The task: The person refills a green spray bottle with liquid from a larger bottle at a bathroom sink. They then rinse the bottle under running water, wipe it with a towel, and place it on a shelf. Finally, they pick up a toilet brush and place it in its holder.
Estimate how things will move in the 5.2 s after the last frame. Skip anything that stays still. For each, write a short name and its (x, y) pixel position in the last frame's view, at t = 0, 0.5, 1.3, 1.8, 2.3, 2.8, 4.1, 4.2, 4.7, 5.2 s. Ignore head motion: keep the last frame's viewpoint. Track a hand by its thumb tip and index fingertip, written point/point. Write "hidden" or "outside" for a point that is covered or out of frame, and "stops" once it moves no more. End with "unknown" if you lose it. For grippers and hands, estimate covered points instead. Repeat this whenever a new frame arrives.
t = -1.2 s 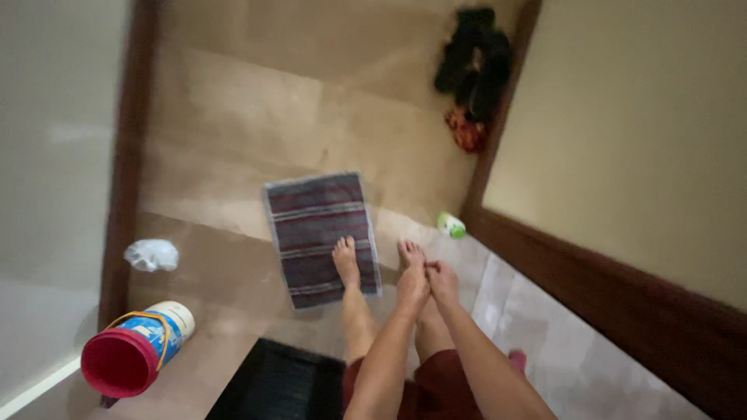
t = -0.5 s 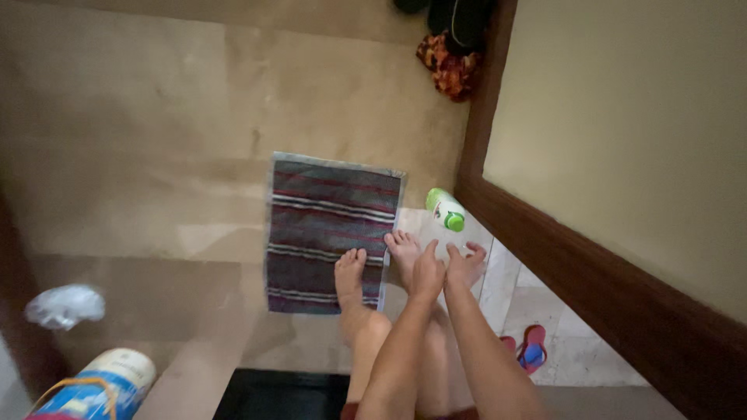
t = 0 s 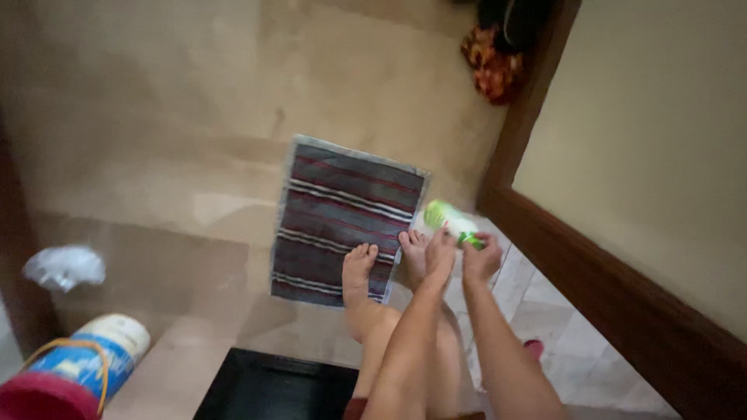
white and green bottle with green cap: (453, 223) (319, 277) (91, 325) (25, 334) (34, 356) outside (58, 319) (58, 319) (58, 319) hidden
left hand: (450, 239)/(444, 228) (300, 274)/(323, 264) (91, 341)/(121, 331) (17, 355)/(45, 339) (68, 363)/(88, 349) outside (46, 304)/(61, 297) (45, 328)/(59, 321) outside (263, 312)/(277, 285)
right hand: (463, 242)/(476, 237) (344, 307)/(340, 288) (59, 372)/(32, 350) (4, 360)/outside (11, 370)/outside outside (41, 318)/(33, 315) (30, 338)/(28, 335) outside/(106, 411) (251, 297)/(247, 284)

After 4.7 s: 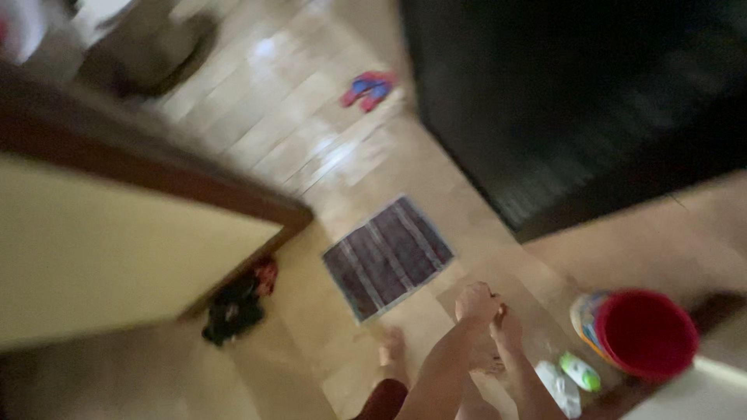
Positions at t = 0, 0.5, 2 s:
left hand: (498, 298)/(486, 295) (340, 298)/(336, 299) (244, 318)/(252, 315)
right hand: (487, 304)/(492, 307) (345, 305)/(350, 308) (254, 312)/(258, 310)

